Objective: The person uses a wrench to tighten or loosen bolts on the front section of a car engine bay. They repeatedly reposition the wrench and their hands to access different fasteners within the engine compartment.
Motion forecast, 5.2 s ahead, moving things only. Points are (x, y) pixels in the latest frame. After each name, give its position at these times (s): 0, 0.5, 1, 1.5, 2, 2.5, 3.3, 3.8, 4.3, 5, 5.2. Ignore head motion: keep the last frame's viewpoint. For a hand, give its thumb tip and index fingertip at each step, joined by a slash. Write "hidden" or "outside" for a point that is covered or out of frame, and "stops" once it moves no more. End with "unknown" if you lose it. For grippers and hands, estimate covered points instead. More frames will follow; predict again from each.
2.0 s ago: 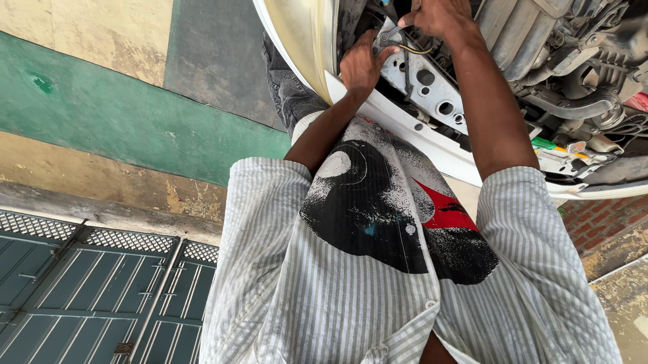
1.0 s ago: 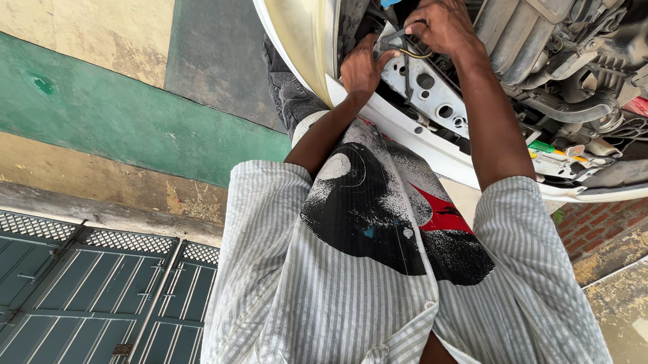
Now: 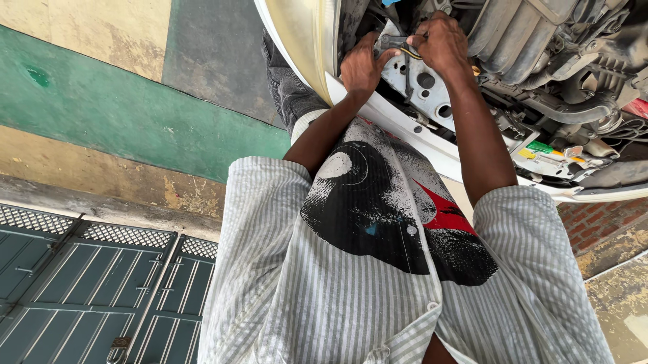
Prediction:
dark metal wrench: (404, 40) (410, 42) (409, 41) (409, 48) (405, 29) (400, 27) (401, 33) (408, 40) (402, 28) (403, 40) (404, 44)
right hand: (410, 41)/(418, 35) (416, 50)/(417, 41) (418, 48)/(414, 39) (414, 48)/(409, 43) (404, 27)/(413, 18) (401, 25)/(407, 19) (403, 33)/(416, 19) (414, 37)/(415, 38) (404, 26)/(417, 18) unknown

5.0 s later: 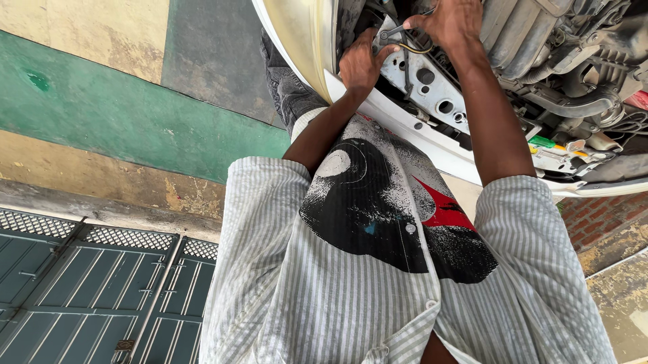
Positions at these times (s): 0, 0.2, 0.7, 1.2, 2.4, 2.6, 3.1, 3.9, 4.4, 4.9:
dark metal wrench: (401, 34) (401, 38) (407, 28) (395, 11) (400, 26) (400, 23) (399, 19) (407, 14) (396, 10) (397, 13)

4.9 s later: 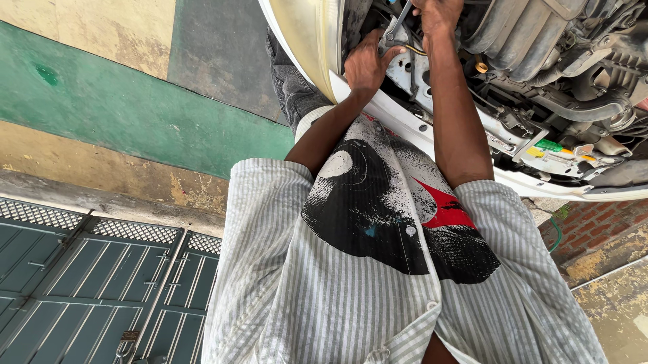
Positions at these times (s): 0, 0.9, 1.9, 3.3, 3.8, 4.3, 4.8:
dark metal wrench: (404, 13) (414, 17) (417, 26) (368, 78) (367, 74) (369, 71) (374, 59)
left hand: (405, 49)/(379, 34) (403, 49)/(379, 34) (401, 48)/(376, 33) (356, 52)/(352, 45) (351, 50)/(349, 43) (352, 52)/(351, 45) (352, 46)/(353, 40)
right hand: outside (424, 5)/(430, 0) (429, 15)/(441, 12) (377, 92)/(381, 101) (369, 90)/(372, 85) (374, 92)/(376, 81) (389, 75)/(388, 67)

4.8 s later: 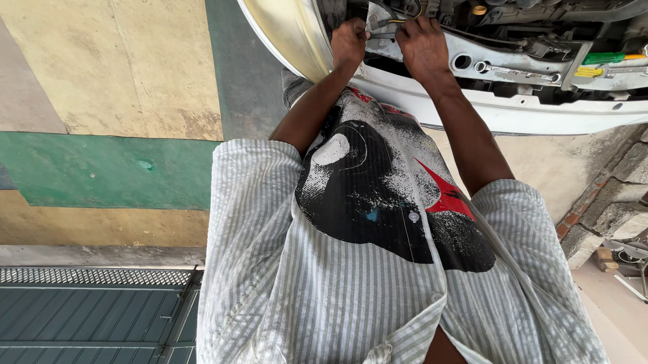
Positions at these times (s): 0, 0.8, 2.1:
dark metal wrench: (390, 35) (382, 10) (375, 10)
right hand: (408, 44)/(405, 36) outside outside

